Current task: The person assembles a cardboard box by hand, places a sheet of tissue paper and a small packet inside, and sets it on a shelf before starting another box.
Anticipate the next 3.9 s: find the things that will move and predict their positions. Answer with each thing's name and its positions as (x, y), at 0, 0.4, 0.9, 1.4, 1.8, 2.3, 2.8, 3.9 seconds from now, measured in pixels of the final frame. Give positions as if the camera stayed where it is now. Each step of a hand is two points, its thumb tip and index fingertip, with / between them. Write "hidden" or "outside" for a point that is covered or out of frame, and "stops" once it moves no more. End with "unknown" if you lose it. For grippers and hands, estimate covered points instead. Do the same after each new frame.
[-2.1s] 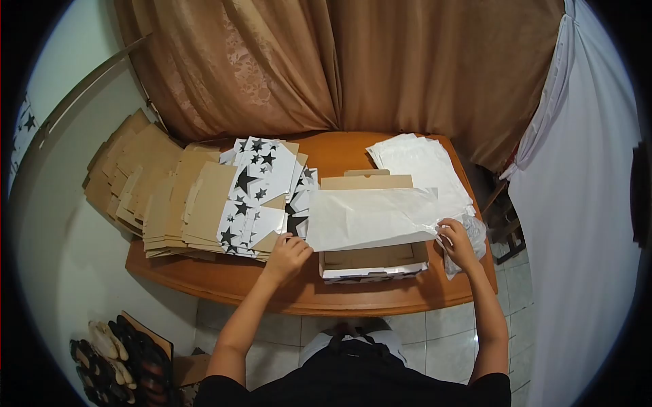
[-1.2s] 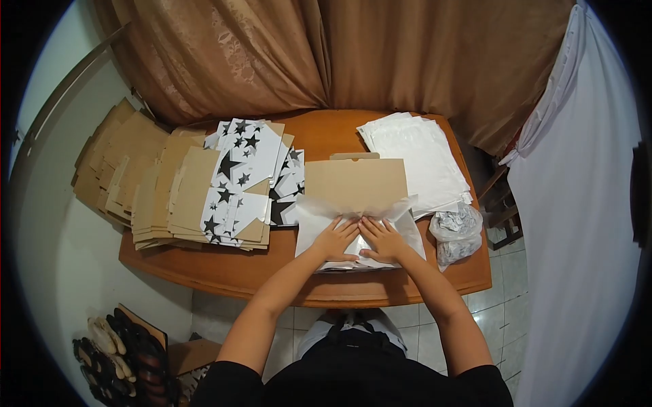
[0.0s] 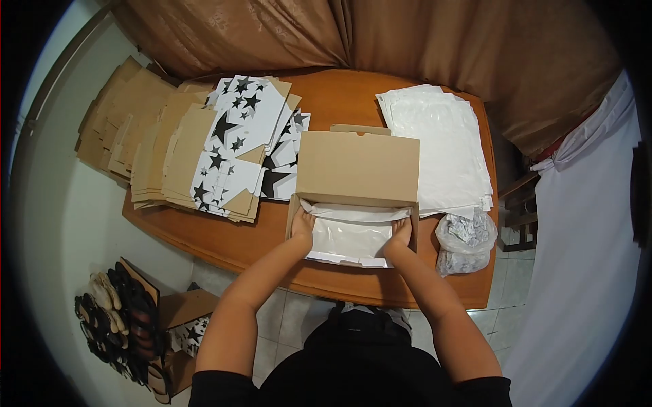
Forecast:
white tissue paper sheet: (351, 235) (353, 235) (354, 229) (360, 231) (362, 232) stops
left hand: (303, 231)/(311, 212) (317, 231)/(322, 208) (336, 232)/(333, 208) (339, 225)/(330, 207) (420, 248)/(422, 236) (394, 247)/(398, 238) (378, 248)/(383, 240) (377, 247)/(383, 240)
right hand: (395, 241)/(395, 219) (394, 242)/(396, 223) (381, 239)/(379, 218) (395, 237)/(392, 218) (456, 229)/(455, 226) (462, 231)/(461, 230) (460, 230)/(462, 229) (419, 225)/(418, 229)

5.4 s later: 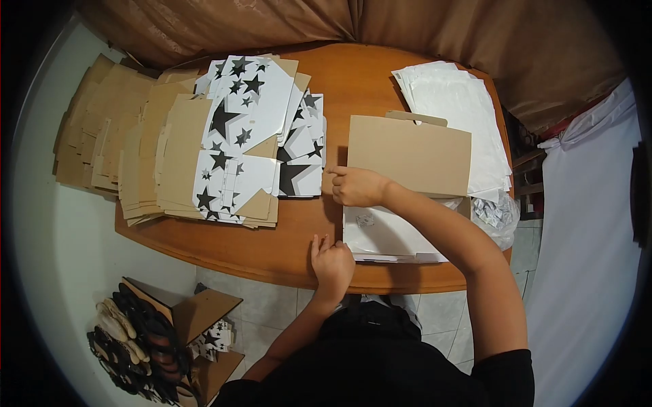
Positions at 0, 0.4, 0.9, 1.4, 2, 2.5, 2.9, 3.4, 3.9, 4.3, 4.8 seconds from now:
star-patterned cardboard box: (407, 203) (400, 203) (408, 207) (403, 206) (401, 207) (395, 201) (409, 213) (409, 222) stops
left hand: (345, 244)/(338, 249) (344, 243)/(331, 235) (468, 269)/(470, 255) (462, 259)/(460, 255) (463, 258)/(457, 255) (408, 227)/(400, 213) (373, 214)/(373, 190) (380, 251)/(389, 238) (381, 250)/(393, 235) (378, 247)/(392, 235) (379, 244)/(394, 232)
right hand: (344, 196)/(347, 192) (428, 193)/(417, 187) (480, 223)/(474, 214) (472, 219)/(468, 216) (469, 219)/(467, 217) (462, 159)/(472, 132) (489, 166)/(487, 151) (470, 266)/(471, 263) (406, 279)/(405, 270) (415, 282)/(418, 273) (427, 257)/(426, 240)

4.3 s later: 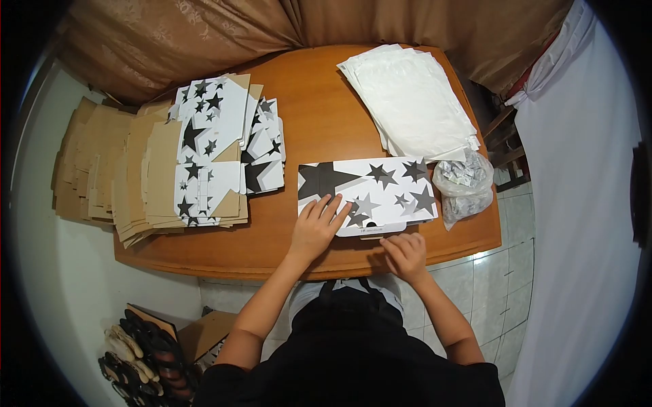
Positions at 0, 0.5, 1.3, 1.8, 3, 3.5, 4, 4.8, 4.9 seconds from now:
star-patterned cardboard box: (367, 194) (365, 192) (365, 192) (365, 192) (366, 188) (361, 177) stops
left hand: (335, 220)/(347, 205) (335, 216)/(347, 201) (340, 233)/(345, 219) (343, 234)/(345, 224) (338, 189)/(344, 178) (346, 222)/(345, 208) (345, 224)/(346, 209) (346, 224)/(344, 217) (346, 225)/(344, 218)
right hand: (385, 252)/(383, 239) (390, 223)/(381, 203) (392, 230)/(390, 217) (390, 232)/(390, 221) (412, 167)/(403, 158) (370, 204)/(372, 203) (354, 215)/(360, 223) (374, 205)/(378, 219) (375, 205)/(380, 218)

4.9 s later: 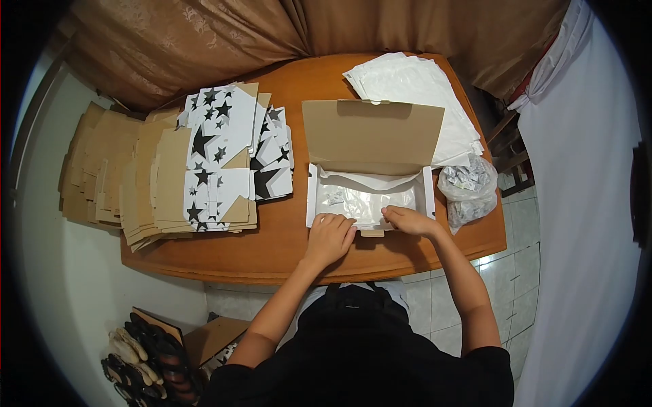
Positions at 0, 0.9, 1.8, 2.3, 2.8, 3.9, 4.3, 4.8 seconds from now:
star-patterned cardboard box: (371, 185) (372, 187) (371, 187) (369, 187) (366, 200) (372, 196) stops
left hand: (354, 229)/(352, 223) (343, 228)/(346, 213) (330, 225)/(330, 207) (329, 221)/(329, 201) (325, 195)/(332, 178) (334, 224)/(348, 208) (346, 233)/(350, 222) (344, 233)/(351, 225)
right hand: (382, 210)/(387, 223) (375, 211)/(379, 220) (332, 219)/(328, 216) (392, 122)/(388, 92) (400, 196)/(385, 182) (394, 231)/(382, 215) (394, 237)/(389, 223) (398, 236)/(396, 227)

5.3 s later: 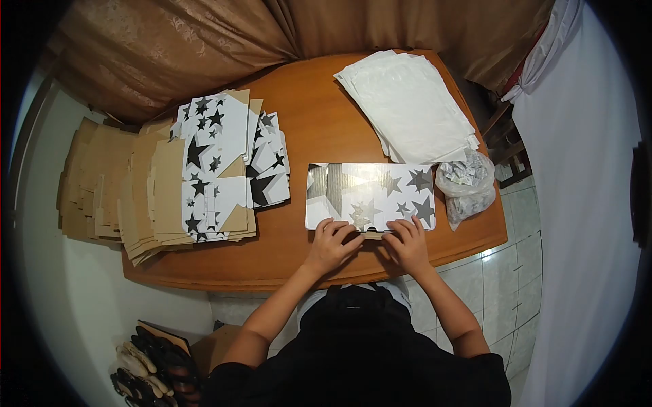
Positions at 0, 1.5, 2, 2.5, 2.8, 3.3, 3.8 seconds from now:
star-patterned cardboard box: (371, 197) (371, 197) (369, 197) (369, 198) (367, 195) (364, 186) (366, 211)
left hand: (356, 245)/(359, 236) (361, 237)/(364, 229) (377, 233)/(370, 216) (375, 235)/(370, 222) (340, 214)/(343, 203) (328, 254)/(329, 224) (356, 270)/(321, 233)
right hand: (386, 245)/(387, 236) (382, 238)/(379, 232) (404, 168)/(404, 164) (408, 172)/(406, 168) (412, 197)/(414, 198) (398, 220)/(394, 207) (415, 216)/(400, 186)

